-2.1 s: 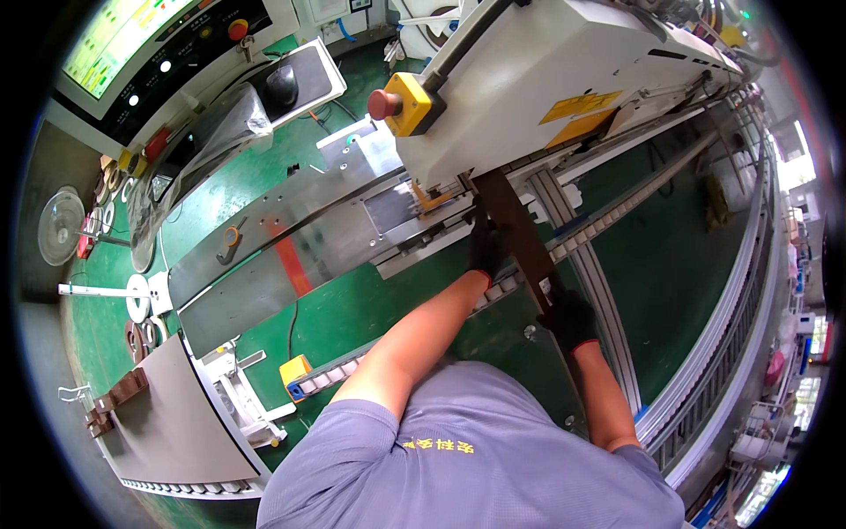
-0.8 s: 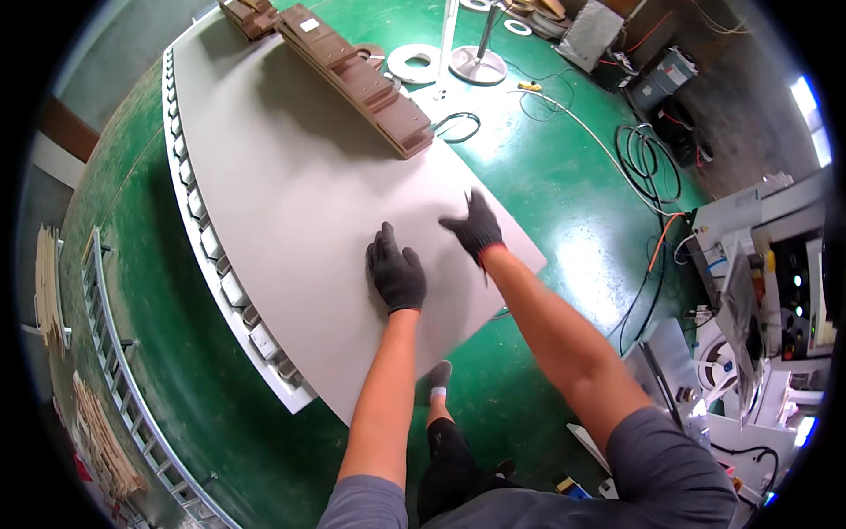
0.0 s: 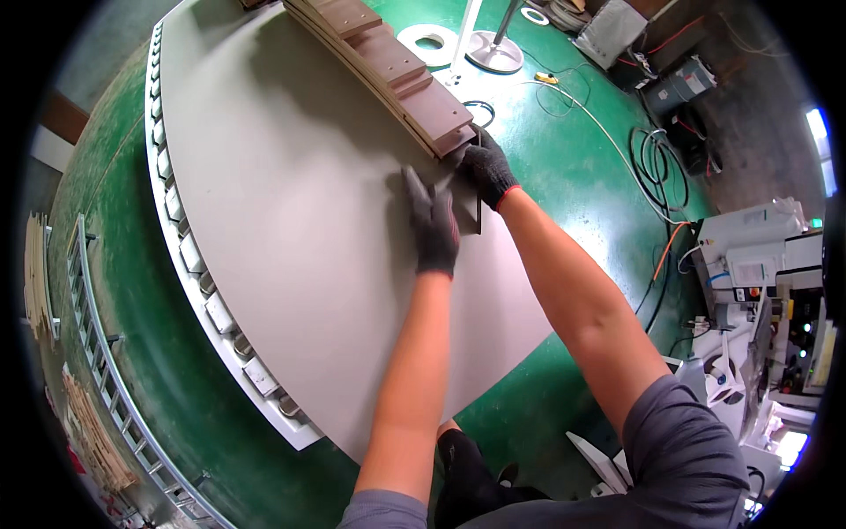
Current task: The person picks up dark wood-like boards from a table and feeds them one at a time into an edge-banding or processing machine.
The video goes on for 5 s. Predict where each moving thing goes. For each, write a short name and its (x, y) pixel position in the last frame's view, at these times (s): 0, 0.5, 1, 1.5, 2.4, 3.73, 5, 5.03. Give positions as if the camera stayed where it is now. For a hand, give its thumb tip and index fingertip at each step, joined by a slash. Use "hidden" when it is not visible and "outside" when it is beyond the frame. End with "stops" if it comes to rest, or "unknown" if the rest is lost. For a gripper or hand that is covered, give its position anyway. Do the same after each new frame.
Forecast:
short brown board with white label: (338, 12) (381, 21) (418, 168) (406, 267) outside outside (688, 527) (689, 527)
stack of long brown boards: (383, 75) (431, 132) (475, 283) stops
thin metal scraper blade: (478, 198) (496, 288) (548, 402) (584, 493) outside outside (618, 524) (619, 524)
left hand: (449, 195)/(413, 171) (466, 264)/(425, 230) (428, 346)/(424, 332) (415, 366)/(412, 355) outside (346, 465)/(350, 419) (637, 502)/(650, 480) (638, 503)/(651, 481)
right hand: (463, 154)/(460, 125) (474, 244)/(463, 207) (558, 421)/(560, 390) (588, 480)/(573, 461) outside outside outside/(625, 521) outside/(627, 521)

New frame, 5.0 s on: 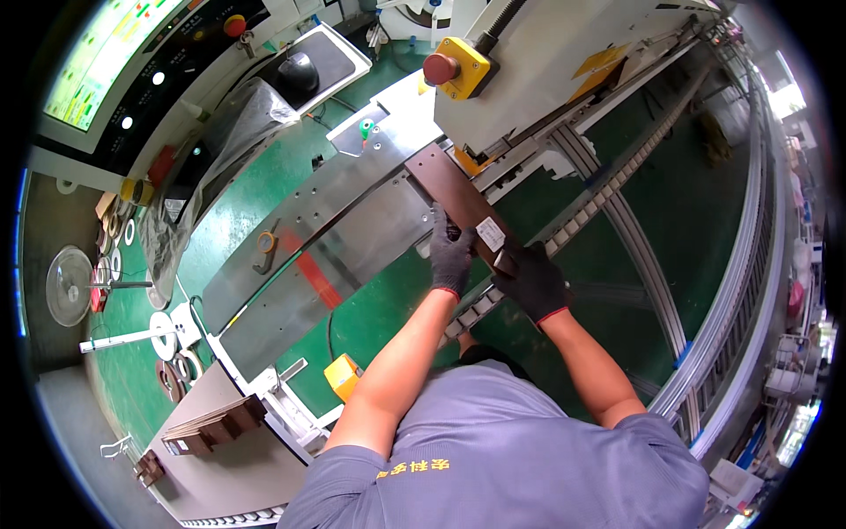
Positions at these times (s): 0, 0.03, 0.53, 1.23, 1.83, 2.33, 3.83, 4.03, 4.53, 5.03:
short brown board with white label: (461, 204) (464, 198) (542, 165) (555, 292) (555, 292) hidden hidden hidden hidden hidden
short brown board with round sticker: (189, 438) (189, 438) (189, 438) (189, 438) (207, 443) (206, 451) outside outside (445, 351) (439, 257)
short brown board with purple label: hidden hidden hidden hidden (216, 433) (213, 437) (203, 446) stops
thin metal scraper blade: (501, 259) (503, 256) (546, 218) (518, 258) (357, 347) (342, 357) (315, 356) (333, 344) (542, 320) (487, 261)
left hand: (471, 225)/(443, 198) (474, 222)/(446, 196) (521, 188)/(503, 166) (215, 398)/(214, 410) (243, 446)/(243, 442) (242, 435)/(242, 432) (312, 387)/(296, 390) (344, 384)/(331, 379) (422, 296)/(386, 262) (454, 229)/(433, 200)
right hand: (498, 280)/(507, 239) (501, 278)/(510, 236) (547, 236)/(556, 198) (521, 274)/(516, 250) (375, 359)/(351, 341) (361, 369)/(336, 351) (320, 365)/(282, 333) (341, 364)/(312, 325) (510, 326)/(540, 297) (480, 290)/(494, 253)

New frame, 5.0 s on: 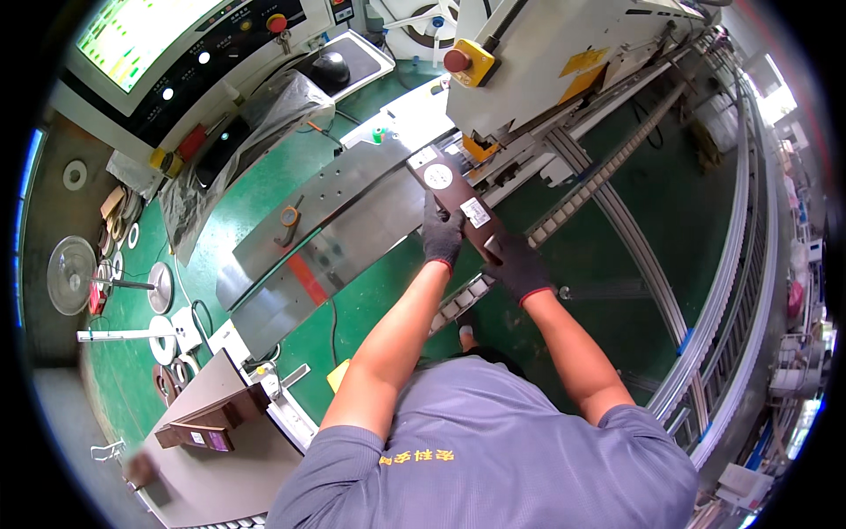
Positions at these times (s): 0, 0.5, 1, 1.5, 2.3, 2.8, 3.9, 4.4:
short brown board with round sticker: (459, 201) (488, 164) (544, 139) (564, 192) (564, 192) (564, 192) hidden hidden
short brown board with purple label: (201, 438) (201, 438) (201, 438) (201, 438) (200, 427) (297, 335) (476, 256) (482, 194)
thin metal scraper blade: (492, 243) (510, 227) (554, 186) (508, 210) (372, 285) (326, 266) hidden hidden
left hand: (462, 214)/(442, 190) (491, 208)/(467, 184) (541, 167)/(513, 144) (240, 349)/(231, 357) (205, 464)/(200, 466) (321, 293)/(306, 285) (465, 255)/(427, 228) (482, 221)/(450, 194)
right hand: (487, 270)/(498, 235) (510, 246)/(517, 216) (552, 204)/(561, 171) (546, 238)/(545, 217) (387, 293)/(373, 273) (339, 281)/(306, 246) (508, 303)/(529, 275) (507, 263)/(526, 235)

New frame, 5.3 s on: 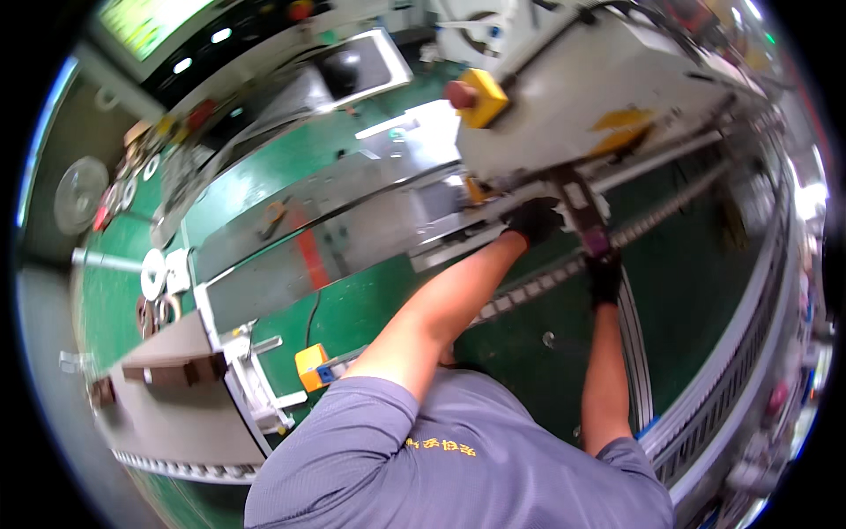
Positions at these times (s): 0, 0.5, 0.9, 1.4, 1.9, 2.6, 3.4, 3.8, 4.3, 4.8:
short brown board with purple label: (582, 212) (604, 226) hidden hidden hidden hidden hidden hidden hidden hidden
long brown board with white label: (167, 373) (161, 374) (164, 374) (210, 434) outside (182, 514) (311, 348) (423, 320) (466, 275) (524, 256)
thin metal scraper blade: hidden hidden hidden (319, 319) (207, 491) (207, 460) (527, 323) (524, 373) (510, 351) (547, 332)
left hand: (551, 214)/(545, 190) (189, 352)/(196, 364) (210, 381)/(209, 378) (279, 436)/(274, 433) (208, 508)/(201, 520) (212, 469)/(193, 476) (289, 294)/(297, 282) (420, 266)/(425, 264) (470, 270)/(445, 229) (510, 259)/(485, 218)
right hand: (581, 258)/(606, 242) (469, 309)/(477, 271) (394, 326)/(387, 286) (319, 333)/(298, 305) (221, 483)/(183, 487) (226, 468)/(184, 455) (502, 344)/(545, 305) (501, 396)/(534, 359) (495, 369)/(522, 335) (537, 353)/(555, 323)

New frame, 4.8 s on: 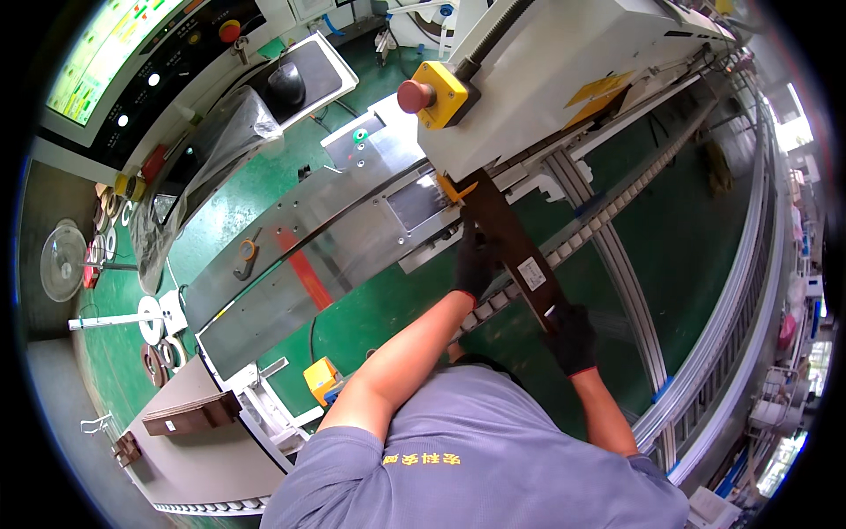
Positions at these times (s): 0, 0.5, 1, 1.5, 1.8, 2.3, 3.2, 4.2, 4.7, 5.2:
long brown board with white label: (513, 247) (570, 204) (572, 311) (572, 311) hidden hidden hidden hidden hidden hidden
long brown board with white label: (184, 421) (184, 421) (183, 431) (205, 432) (252, 463) outside outside (230, 505) (287, 366) (442, 288)
thin metal scraper blade: (550, 312) (515, 311) (470, 308) (368, 324) (324, 329) (236, 512) (236, 507) (256, 467) (439, 337) (504, 350)
left hand: (499, 245)/(466, 206) (524, 198)/(518, 169) (212, 408)/(222, 412) (262, 436)/(262, 432) (313, 458)/(314, 454) outside (236, 528)/outside (251, 467)/(255, 453) (280, 337)/(291, 323) (452, 267)/(417, 231)
right hand: (544, 335)/(557, 301) (590, 280)/(607, 246) (476, 322)/(466, 287) (379, 335)/(351, 312) (342, 340)/(317, 324) (246, 502)/(214, 516) (246, 505)/(217, 516) (265, 469)/(226, 456) (451, 362)/(443, 317) (501, 367)/(513, 331)

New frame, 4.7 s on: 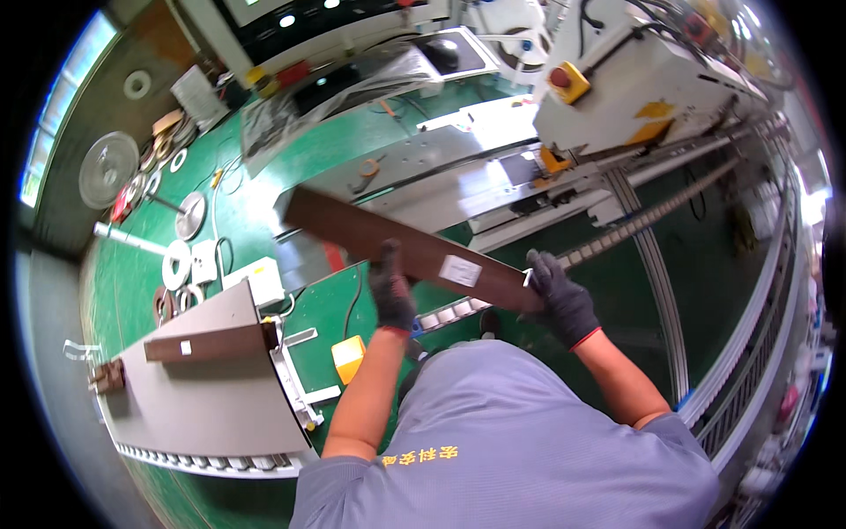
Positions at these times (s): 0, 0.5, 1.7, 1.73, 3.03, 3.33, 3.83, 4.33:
long brown board with white label: (412, 251) (537, 235) (647, 219) (647, 215) hidden hidden hidden hidden
long brown board with white label: (202, 345) (202, 345) (202, 345) (202, 345) (241, 457) (280, 479) (286, 464) (280, 428)
thin metal scraper blade: (529, 278) (570, 312) hidden hidden (346, 326) (265, 467) (270, 439) (275, 402)
left hand: (387, 247)/(393, 243) (536, 232)/(509, 201) (516, 179)/(508, 165) (472, 183)/(459, 171) (299, 488)/(293, 496) (271, 494)/(257, 517) (274, 473)/(266, 498) (295, 482)/(271, 482)
right hand: (531, 308)/(538, 255) (566, 328)/(578, 296) (635, 274)/(644, 252) (628, 274)/(636, 252) (362, 330)/(322, 329) (284, 457)/(227, 474) (282, 442)/(226, 450) (299, 427)/(229, 398)

